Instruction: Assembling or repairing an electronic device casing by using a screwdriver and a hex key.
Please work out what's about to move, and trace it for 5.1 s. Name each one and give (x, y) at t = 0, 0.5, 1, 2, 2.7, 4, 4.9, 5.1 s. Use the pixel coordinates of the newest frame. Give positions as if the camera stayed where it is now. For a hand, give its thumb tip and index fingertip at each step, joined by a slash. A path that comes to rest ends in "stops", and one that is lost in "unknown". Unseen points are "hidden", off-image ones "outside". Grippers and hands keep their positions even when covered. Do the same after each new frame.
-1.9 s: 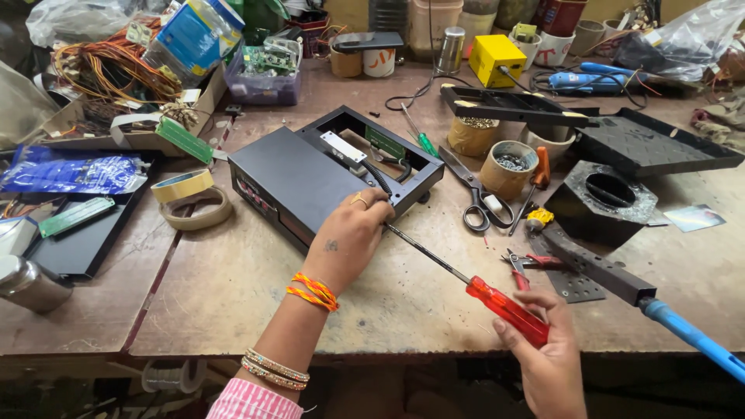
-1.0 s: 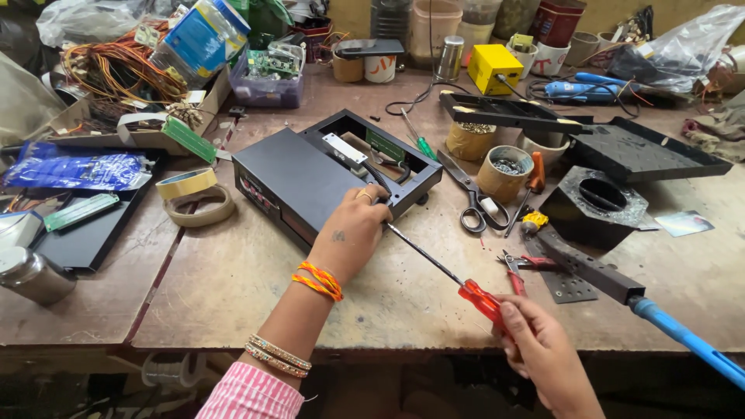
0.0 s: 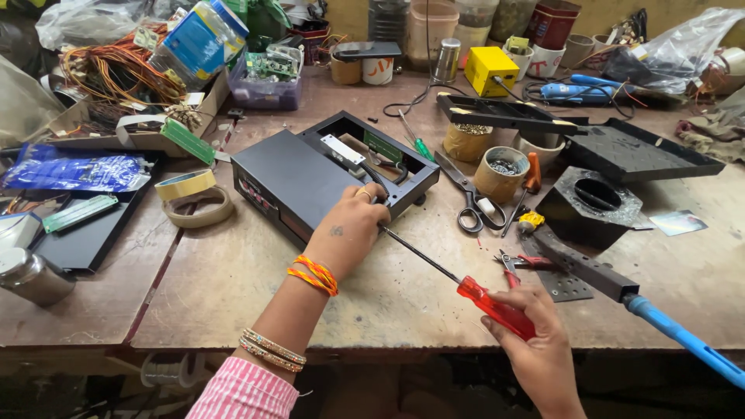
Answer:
black electronic device casing: (332, 180) (333, 181) (337, 188) (345, 219) (359, 220) (355, 233) (352, 202) (361, 198)
long red-handled screwdriver: (468, 287) (473, 259) (457, 247) (449, 241) (449, 241) (464, 242) (445, 253) (376, 294)
left hand: (372, 225)/(386, 223) (377, 236)/(380, 198) (279, 155)/(250, 136) (262, 213)/(256, 201) (314, 259)/(301, 226) (280, 218)/(289, 213) (313, 221)/(294, 225) (331, 256)/(317, 236)
right hand: (485, 322)/(492, 299) (487, 287)/(498, 262) (461, 259)/(471, 239) (445, 237)/(441, 230) (487, 226)/(488, 212) (470, 252)/(476, 233) (458, 270)/(461, 243) (384, 324)/(373, 295)

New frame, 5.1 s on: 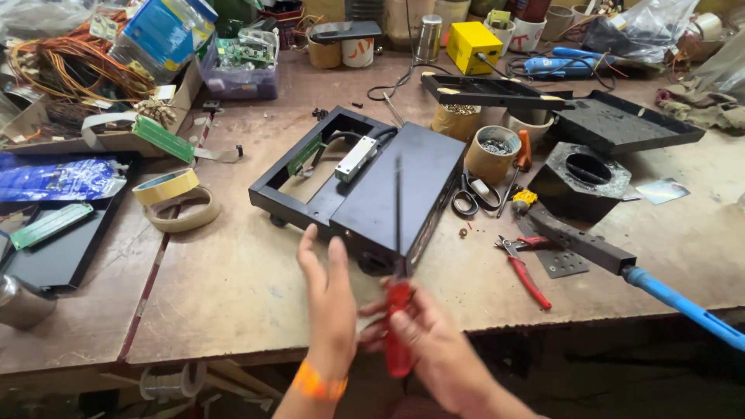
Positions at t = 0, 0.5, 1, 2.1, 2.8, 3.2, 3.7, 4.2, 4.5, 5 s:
long red-handled screwdriver: (398, 285) (268, 280) (266, 293) (271, 291) (270, 290) (271, 291) (270, 289) (277, 295) (292, 298) (295, 301)
left hand: (336, 247)/(318, 226) (286, 274)/(285, 260) (293, 283)/(290, 283) (298, 278)/(291, 286) (296, 277)/(292, 292) (299, 277)/(293, 294) (298, 276)/(291, 295) (298, 283)/(291, 296) (309, 291)/(304, 301) (310, 295)/(317, 276)
right hand: (398, 313)/(383, 283) (410, 262)/(406, 247) (411, 236)/(403, 213) (411, 237)/(402, 214) (409, 238)/(401, 214) (409, 238)/(401, 213) (409, 237)/(401, 214) (409, 238)/(400, 214) (408, 239)/(400, 215) (488, 233)/(471, 205)

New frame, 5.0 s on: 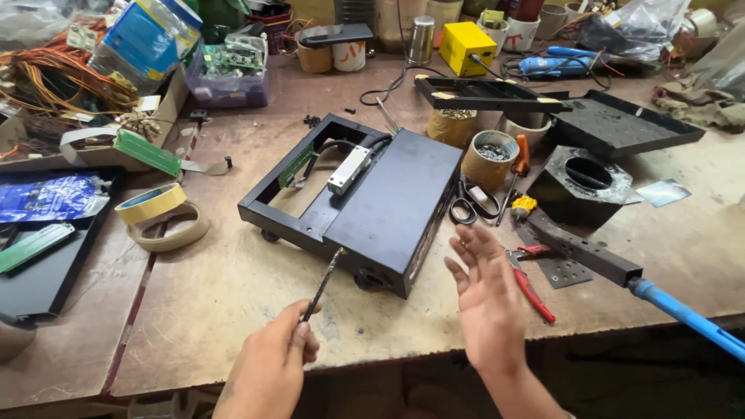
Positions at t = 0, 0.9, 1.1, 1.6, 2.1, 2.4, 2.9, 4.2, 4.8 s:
long red-handled screwdriver: (293, 338) (261, 334) (261, 334) (255, 334) (278, 341) (254, 333) (255, 336) (270, 325) (250, 331)
left hand: (309, 322)/(316, 301) (311, 296)/(309, 287) (311, 296)/(309, 288) (311, 293)/(307, 287) (319, 304)/(319, 297) (310, 292)/(310, 292) (315, 286)/(321, 289) (314, 280)/(323, 290) (315, 280)/(313, 278)
right hand: (497, 255)/(477, 223) (406, 269)/(397, 240) (406, 270)/(397, 241) (407, 270)/(397, 241) (391, 285)/(390, 245) stops

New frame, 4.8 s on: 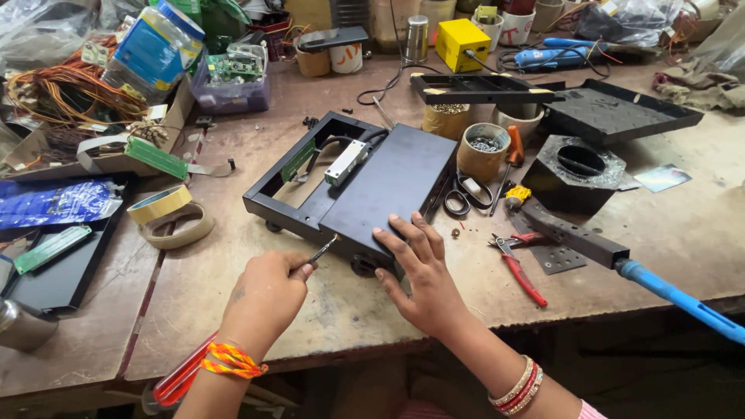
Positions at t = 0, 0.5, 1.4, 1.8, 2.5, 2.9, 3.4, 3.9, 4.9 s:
black electronic device casing: (353, 191) (355, 188) (322, 196) (317, 195) (321, 201) (327, 205) (326, 199) (325, 197) (326, 204)
long red-handled screwdriver: (249, 315) (274, 310) (297, 320) (386, 338) (418, 347) (426, 346) (433, 340) (432, 332) (447, 334)
left hand: (308, 268)/(308, 267) (315, 267)/(324, 266) (330, 277)/(340, 273) (378, 271)/(383, 265) (347, 248)/(314, 226) (362, 249)/(343, 223) (355, 249)/(358, 212) (348, 250)/(360, 214) (342, 263)/(364, 223)
right hand: (380, 274)/(378, 233) (379, 295)/(382, 256) (389, 189)/(395, 159) (399, 301)/(402, 263) (414, 383)/(415, 312) (425, 381)/(426, 316) (431, 378)/(430, 310) (429, 365)/(429, 304) (443, 351)/(424, 310)

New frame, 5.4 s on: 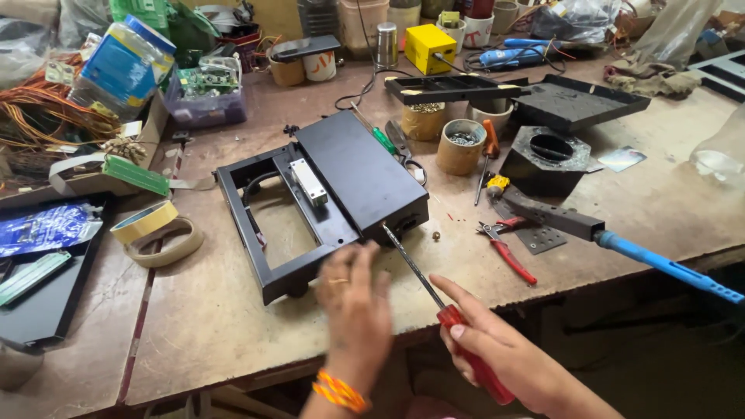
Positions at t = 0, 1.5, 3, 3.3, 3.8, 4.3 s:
long red-handled screwdriver: (447, 313) (440, 320) (443, 307) (443, 305) (449, 297) (450, 287)
left hand: (384, 275)/(377, 245) (413, 267)/(424, 260) (373, 223)/(378, 199) (374, 222)/(376, 198) (374, 221)/(376, 199) (379, 232)/(381, 209)
right hand: (449, 335)/(439, 282) (452, 342)/(429, 321) (464, 331)/(439, 295) (471, 328)/(440, 296) (484, 312)/(459, 314) (478, 287)/(434, 271)

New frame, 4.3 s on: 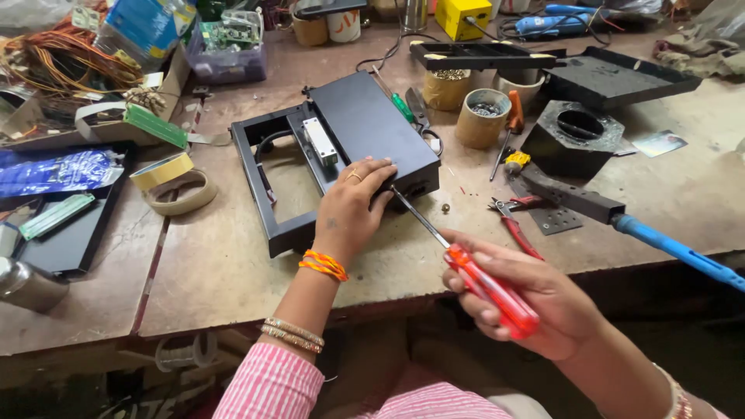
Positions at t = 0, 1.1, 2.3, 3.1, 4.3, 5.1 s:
black electronic device casing: (334, 157) (307, 79) (287, 82) stops
long red-handled screwdriver: (455, 254) (385, 159) (361, 166) (364, 169) (392, 179) (393, 180)
left hand: (389, 194)/(394, 170) (335, 99)/(351, 79) (353, 133)/(358, 134) (352, 133)/(352, 126) (330, 98)/(335, 109) (325, 102)/(341, 102)
right hand: (484, 256)/(441, 237) (383, 165)/(375, 146) (360, 157)/(357, 157) (361, 166)/(357, 162) (388, 173)/(396, 161) (376, 155)/(375, 149)

